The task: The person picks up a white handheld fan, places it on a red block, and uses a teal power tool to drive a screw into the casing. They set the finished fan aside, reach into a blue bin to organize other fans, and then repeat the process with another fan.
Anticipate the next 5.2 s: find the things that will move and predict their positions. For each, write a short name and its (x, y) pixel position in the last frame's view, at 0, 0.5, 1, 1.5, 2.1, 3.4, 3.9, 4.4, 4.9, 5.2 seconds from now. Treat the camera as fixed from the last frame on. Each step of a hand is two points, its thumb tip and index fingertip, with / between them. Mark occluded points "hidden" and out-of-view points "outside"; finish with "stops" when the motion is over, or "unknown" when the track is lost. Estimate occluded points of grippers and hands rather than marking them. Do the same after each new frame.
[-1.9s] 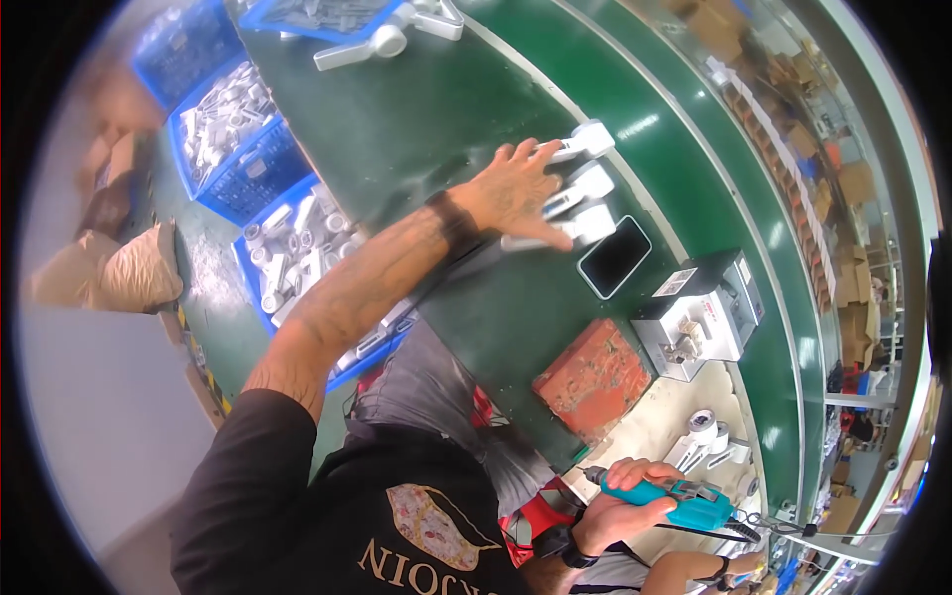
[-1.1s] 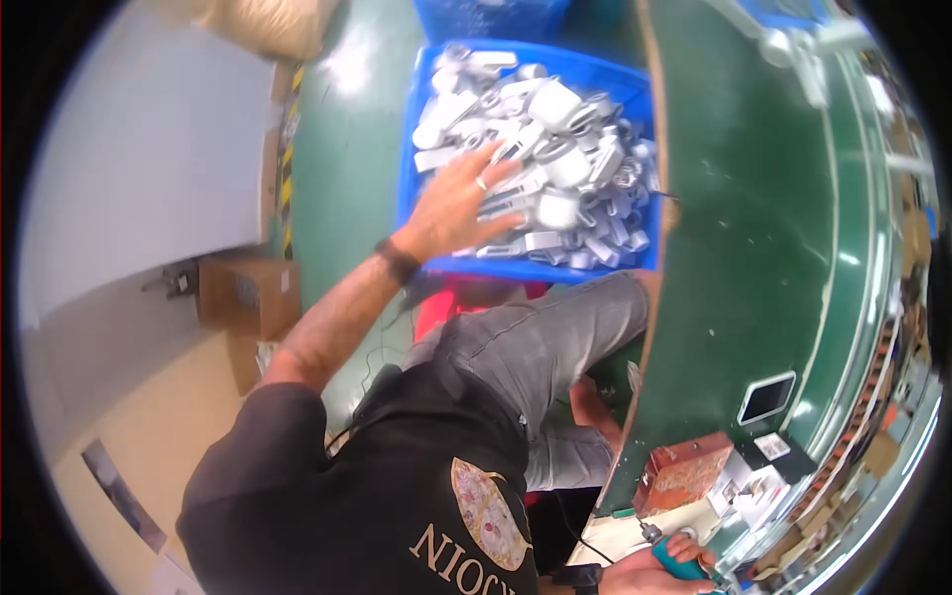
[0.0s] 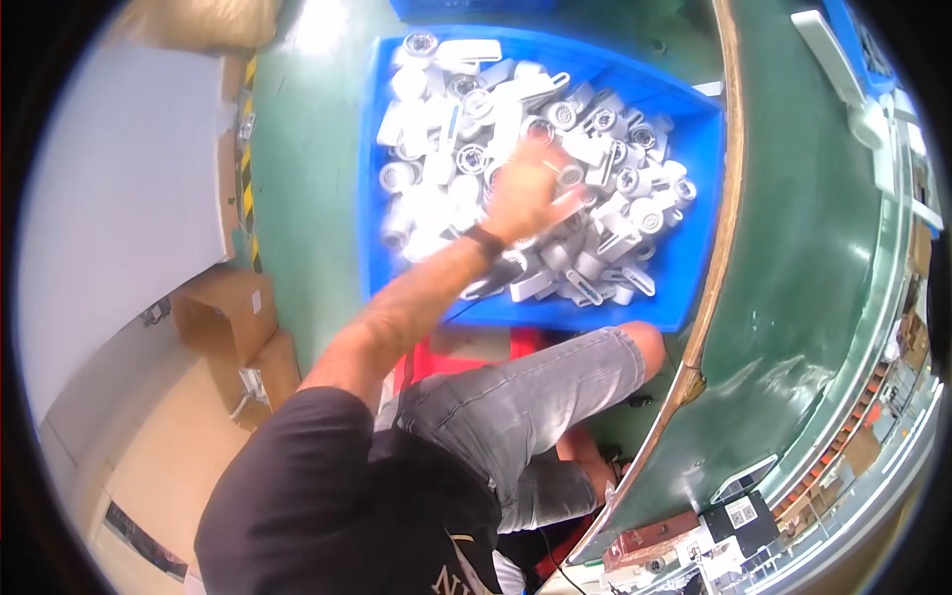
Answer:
pile of white handheld fans: (528, 171) (511, 169) (530, 176) (531, 177) (526, 178) (476, 192) stops
white handheld fan: hidden hidden hidden hidden hidden hidden outside (646, 576) (644, 586) (647, 584)
left hand: (579, 191)/(567, 154) (608, 212)/(582, 160) (485, 82)/(462, 52) (526, 282)/(547, 229) (589, 248)/(603, 224) (472, 197)/(474, 172) (650, 586)/(658, 578) (626, 566)/(639, 554) (626, 561)/(644, 563) (629, 562)/(650, 563)

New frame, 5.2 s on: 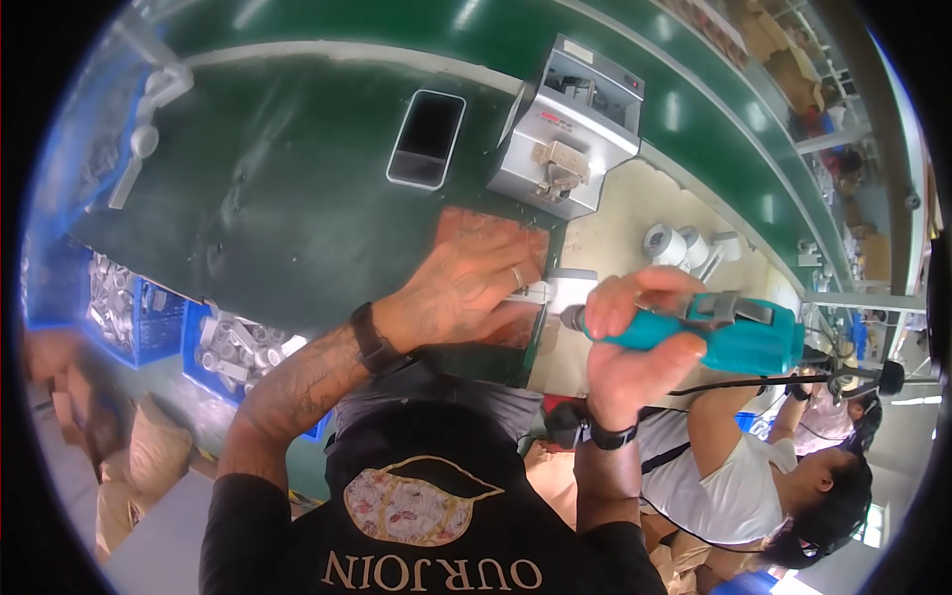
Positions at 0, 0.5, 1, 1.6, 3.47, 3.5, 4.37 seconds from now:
teal electric screwdriver: (699, 336) (666, 287) (666, 284) (710, 264) (673, 163) (670, 156) (660, 265)
white handheld fan: (541, 293) (531, 295) (532, 297) (539, 283) (542, 266) stops
left hand: (527, 308)/(535, 275) (521, 314)/(527, 277) (521, 307)/(516, 287) (527, 299)/(537, 262) (531, 284)/(539, 241) (531, 284)/(538, 241) (524, 277)/(535, 243)
right hand: (705, 352)/(637, 265) (661, 296)/(603, 230) (656, 297)/(595, 228) (714, 257)/(637, 196) (640, 142)/(607, 141) (638, 131)/(607, 130) (631, 258)/(603, 231)

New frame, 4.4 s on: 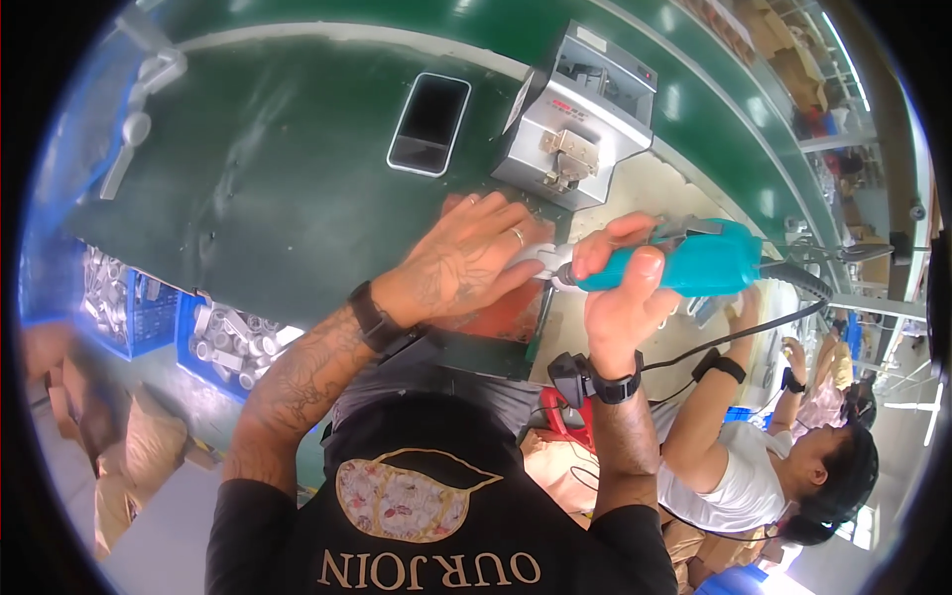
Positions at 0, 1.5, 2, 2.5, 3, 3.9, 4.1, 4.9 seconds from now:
teal electric screwdriver: (672, 263) (681, 399) (690, 393) (698, 420) (688, 413) (725, 345) (737, 285) (697, 202)
white handheld fan: (543, 260) (307, 125) stops
white handheld fan: hidden (667, 267) (667, 267) (667, 267) (661, 259) (563, 284) (561, 276) (550, 268)
left hand: (528, 268)/(541, 234) (461, 114)/(446, 65) (447, 139)/(466, 105) (614, 264)/(637, 222) (670, 281)/(643, 245) (544, 294)/(550, 268) (545, 281)/(551, 253) (540, 286)/(543, 240)
right hand: (646, 256)/(614, 225) (673, 426)/(637, 358) (682, 420)/(645, 358) (681, 438)/(654, 375) (672, 435)/(645, 372) (730, 355)/(682, 274) (741, 292)/(678, 213) (656, 174)/(622, 161)

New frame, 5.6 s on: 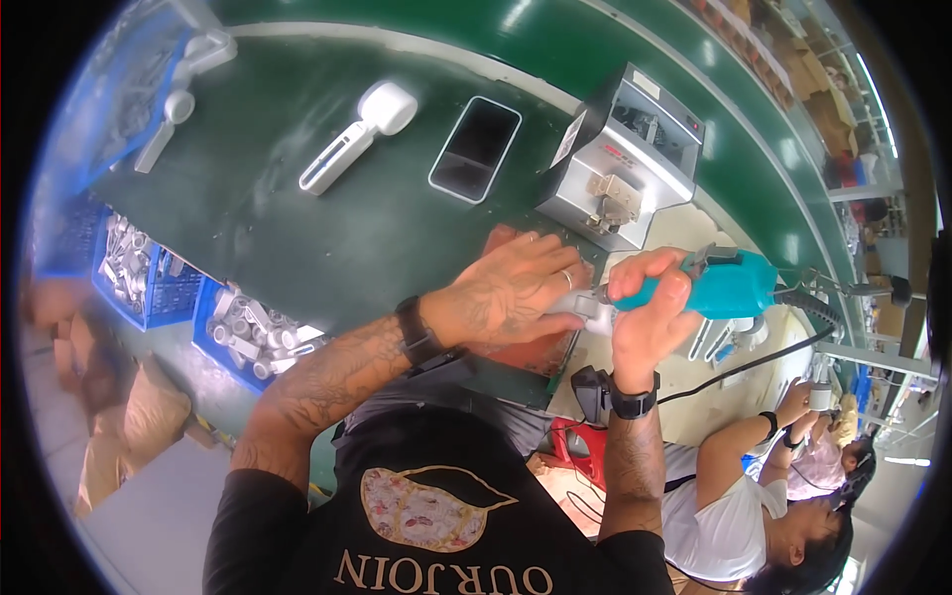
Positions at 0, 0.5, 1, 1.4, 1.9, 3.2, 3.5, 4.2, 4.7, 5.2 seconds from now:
teal electric screwdriver: (702, 286) (730, 206) (731, 294) (709, 311) (647, 290) (688, 445) (710, 432) (738, 213) (714, 226) (701, 283)
white handheld fan: (580, 306) (578, 298) (585, 305) (587, 295) (588, 300) (356, 141) stops
white handheld fan: (736, 329) (736, 329) (736, 329) (736, 329) (736, 329) (736, 329) (690, 343) (578, 316) (576, 308) (578, 305)
left hand: (573, 322)/(577, 280) (568, 314)/(581, 274) (565, 311)/(577, 274) (568, 307)/(582, 269) (558, 310)/(583, 275) (687, 331)/(662, 301) (654, 330)/(653, 307) (559, 316)/(580, 283) (559, 320)/(577, 280) (561, 317)/(568, 283)
right hand: (678, 277)/(650, 271) (705, 181)/(672, 174) (703, 266)/(667, 242) (689, 308)/(660, 269) (602, 283)/(611, 275) (656, 446)/(659, 404) (689, 430)/(676, 383) (717, 184)/(682, 170) (685, 203)/(654, 196) (678, 269)/(649, 247)

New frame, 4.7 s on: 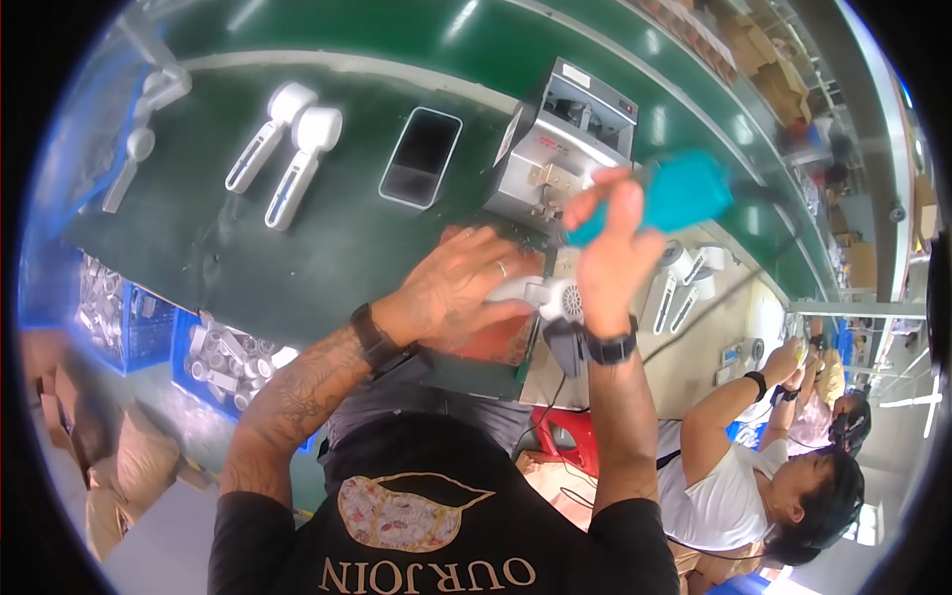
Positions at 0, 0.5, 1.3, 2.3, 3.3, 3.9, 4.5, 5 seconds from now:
teal electric screwdriver: (657, 201) (652, 255) (661, 173) (654, 301) (683, 391) (680, 418) (694, 386) (677, 322)
white handheld fan: (533, 293) (532, 291) (525, 292) (533, 288) (319, 162) (302, 157) stops
white handheld fan: (669, 283) (669, 283) (669, 283) (669, 283) (669, 283) (669, 283) (607, 292) (536, 302)
left hand: (522, 312)/(534, 270) (523, 308)/(526, 275) (522, 305)/(537, 266) (520, 300)/(547, 262) (307, 182)/(303, 155) (675, 305)/(655, 280) (591, 308)/(596, 283) (525, 314)/(533, 287)
right hand: (625, 182)/(597, 181) (626, 244)/(598, 229) (636, 152)/(611, 152) (609, 289)/(588, 277) (671, 404)/(634, 356) (650, 434)/(632, 385) (679, 403)/(646, 349) (671, 339)/(617, 269)

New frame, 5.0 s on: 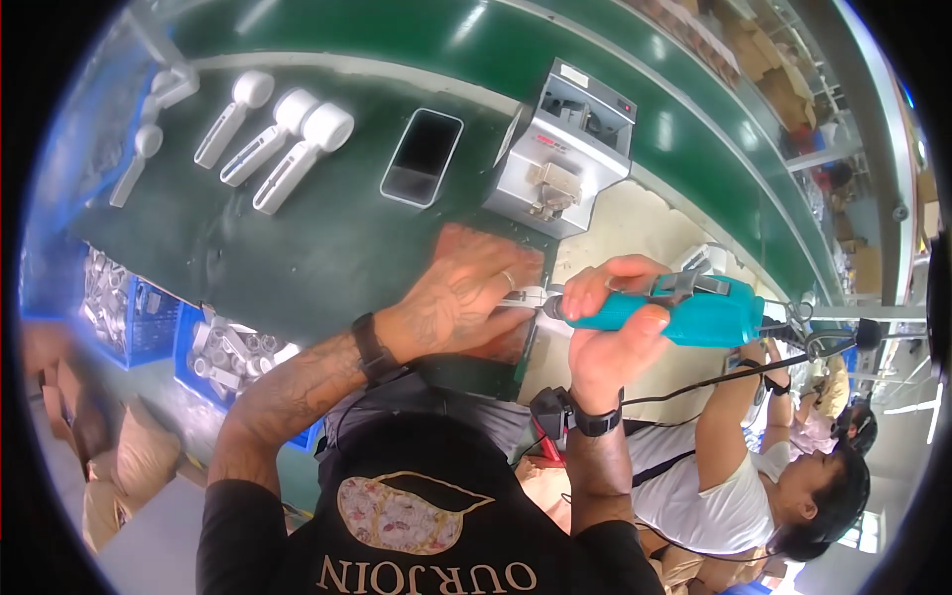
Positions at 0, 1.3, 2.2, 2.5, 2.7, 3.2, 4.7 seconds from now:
teal electric screwdriver: (672, 311) (621, 270) stops
white handheld fan: (533, 297) (509, 328) (502, 327) (498, 330) (498, 330) (499, 334) (476, 312)
white plastic fan handle cover: hidden (519, 360) (514, 390) (537, 386) (540, 378) (547, 368) (479, 347)
left hand: (522, 309)/(530, 283) (491, 330)/(521, 323) (488, 328)/(526, 325) (495, 328)/(525, 324) (494, 330)/(526, 328) (515, 359)/(530, 330) (443, 307)/(469, 276)
right hand: (666, 329)/(612, 261) (502, 371)/(536, 326) (507, 378)/(513, 363) (520, 370)/(528, 365) (523, 370)/(537, 359) (531, 379)/(564, 340) (487, 379)/(482, 367)

